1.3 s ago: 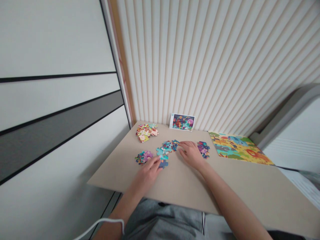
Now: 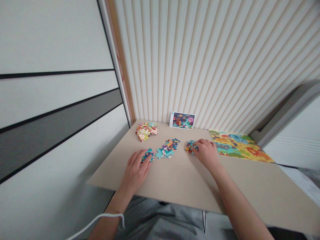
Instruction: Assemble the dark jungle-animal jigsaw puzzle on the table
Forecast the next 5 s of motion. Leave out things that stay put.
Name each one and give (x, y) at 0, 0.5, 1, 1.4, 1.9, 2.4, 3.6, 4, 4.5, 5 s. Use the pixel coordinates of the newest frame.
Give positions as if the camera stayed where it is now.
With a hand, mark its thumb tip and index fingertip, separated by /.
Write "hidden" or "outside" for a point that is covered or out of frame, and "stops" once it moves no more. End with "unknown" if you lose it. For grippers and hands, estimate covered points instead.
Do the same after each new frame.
pile of dark purple puzzle pieces: (194, 147) (202, 148) stops
small bunch of teal and orange puzzle pieces: hidden hidden (167, 160) (166, 166) (168, 167) (167, 168) (168, 165) stops
dark teal puzzle piece: hidden hidden hidden hidden hidden hidden (176, 142) (176, 142) (176, 142) (178, 151)
left hand: (149, 164)/(153, 156) (168, 170)/(170, 163) (166, 170)/(170, 163) (165, 171)/(167, 162) (168, 174)/(170, 160) (168, 174)/(169, 163) stops
right hand: (192, 147)/(193, 146) (171, 162)/(170, 157) (179, 160)/(177, 150) (179, 160)/(176, 151) (172, 160)/(167, 152) (173, 153)/(171, 149) (177, 160)/(174, 150) (179, 158)/(177, 147) (172, 155)/(172, 146) (177, 156)/(177, 146)

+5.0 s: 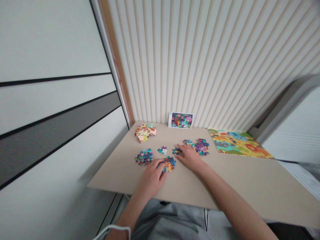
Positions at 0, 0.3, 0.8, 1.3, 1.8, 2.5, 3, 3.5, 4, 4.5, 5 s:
pile of dark teal puzzle pieces: (144, 157) (144, 157) (144, 157) (144, 157) (144, 157) (144, 157) (144, 157) (146, 156) (158, 151) (153, 153) (152, 153)
small bunch of teal and orange puzzle pieces: (169, 165) (169, 164) (168, 165) (171, 169) (169, 168) (167, 170) (166, 170) (170, 157) (166, 149) hidden hidden
purple and white puzzle piece: (162, 150) (162, 150) (162, 151) (170, 157) (189, 141) hidden hidden hidden hidden hidden hidden
dark teal puzzle piece: (177, 151) (186, 143) hidden hidden hidden hidden hidden hidden hidden hidden hidden
left hand: (165, 172)/(169, 165) (165, 172)/(169, 165) (165, 171)/(168, 164) (169, 176)/(169, 167) (166, 173)/(169, 160) (165, 175)/(167, 160) (165, 175)/(167, 161) (148, 163)/(144, 148) (158, 159)/(156, 142) (156, 159)/(154, 143) (152, 159)/(152, 146)
right hand: (176, 155)/(176, 145) (182, 148)/(183, 140) (167, 155)/(160, 151) (174, 159)/(170, 157) (190, 144)/(190, 139) (171, 170)/(169, 159) (168, 173)/(168, 167) (172, 159)/(169, 153) (166, 151)/(165, 143) (155, 157)/(153, 146) (160, 159)/(158, 148)

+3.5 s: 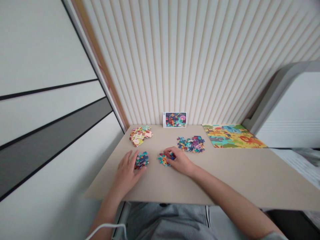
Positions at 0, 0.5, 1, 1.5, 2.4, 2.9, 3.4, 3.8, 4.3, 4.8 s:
pile of dark teal puzzle pieces: (142, 160) (154, 154) (149, 156) (149, 156) (147, 156) (148, 156) (144, 155) (147, 155) (142, 159) (142, 159)
pile of dark purple puzzle pieces: (191, 144) (191, 144) (191, 144) (191, 144) (191, 144) (191, 144) (191, 144) (191, 144) (189, 142) (178, 139)
small bunch of teal and orange puzzle pieces: (166, 159) (162, 150) hidden hidden hidden hidden hidden hidden hidden hidden
left hand: (144, 167)/(139, 152) (155, 161)/(151, 144) (152, 162)/(149, 146) (149, 162)/(148, 149) (147, 161)/(146, 150) (147, 160)/(146, 148) (148, 159)/(149, 149) (149, 160)/(148, 149) (190, 159)/(188, 140) (182, 160)/(182, 143)
right hand: (168, 160)/(165, 155) (162, 152)/(160, 144) (151, 160)/(148, 149) (156, 161)/(153, 151) (157, 158)/(155, 152) (157, 157)/(155, 152) (155, 160)/(148, 154) (161, 154)/(158, 146) (193, 140)/(192, 137) (181, 147)/(179, 139)

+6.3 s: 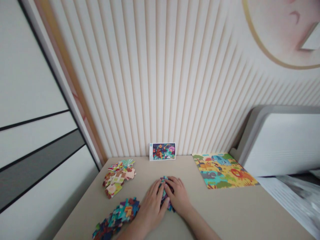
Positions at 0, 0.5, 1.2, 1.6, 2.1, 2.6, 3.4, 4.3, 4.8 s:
pile of dark purple puzzle pieces: (166, 195) (174, 205) (176, 212) (178, 210) (178, 210) (178, 212) (179, 215) stops
purple puzzle piece: hidden hidden (173, 210) (173, 210) (173, 210) (173, 210) (173, 210) (176, 195) (180, 185)
left hand: (167, 200)/(166, 183) (167, 209)/(170, 188) (169, 213)/(167, 186) (168, 211)/(168, 192) (167, 214)/(169, 195) (168, 214)/(168, 192) (168, 208)/(166, 197) (162, 198)/(164, 193) (165, 203)/(166, 197)
right hand: (166, 185)/(163, 180) (171, 193)/(167, 188) (176, 192)/(172, 188) (178, 185)/(176, 183) (176, 190)/(174, 183) (175, 192)/(175, 197) (175, 197)/(172, 194) (177, 191)/(176, 188) (182, 183)/(179, 177)

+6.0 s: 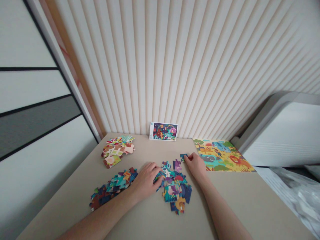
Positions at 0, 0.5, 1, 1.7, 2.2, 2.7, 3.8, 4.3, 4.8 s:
green leafy puzzle piece: (170, 193) (170, 193) (170, 193) (171, 189) (167, 174) (175, 172) (181, 171) hidden hidden
left hand: (162, 176)/(164, 173) (162, 176)/(164, 172) (171, 203)/(172, 182) (167, 194)/(171, 174) (162, 174)/(165, 174) (160, 170)/(161, 172) (157, 168)/(162, 169) (158, 172)/(162, 174) (159, 174)/(165, 170)
right hand: (186, 156)/(189, 160) (187, 155)/(189, 161) (187, 156)/(189, 162) (187, 156)/(189, 162) (175, 184)/(178, 181) (180, 171)/(183, 172) (182, 168)/(180, 169) unknown

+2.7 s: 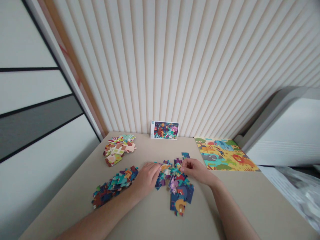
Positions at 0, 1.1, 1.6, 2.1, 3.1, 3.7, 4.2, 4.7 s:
green leafy puzzle piece: (176, 171) (182, 171) hidden hidden (198, 219) stops
left hand: (160, 169)/(162, 171) (157, 167)/(163, 168) (159, 171)/(164, 173) (160, 173)/(166, 169) (157, 171)/(161, 162) (159, 183)/(161, 167) (154, 169)/(159, 162) (153, 178)/(152, 173)

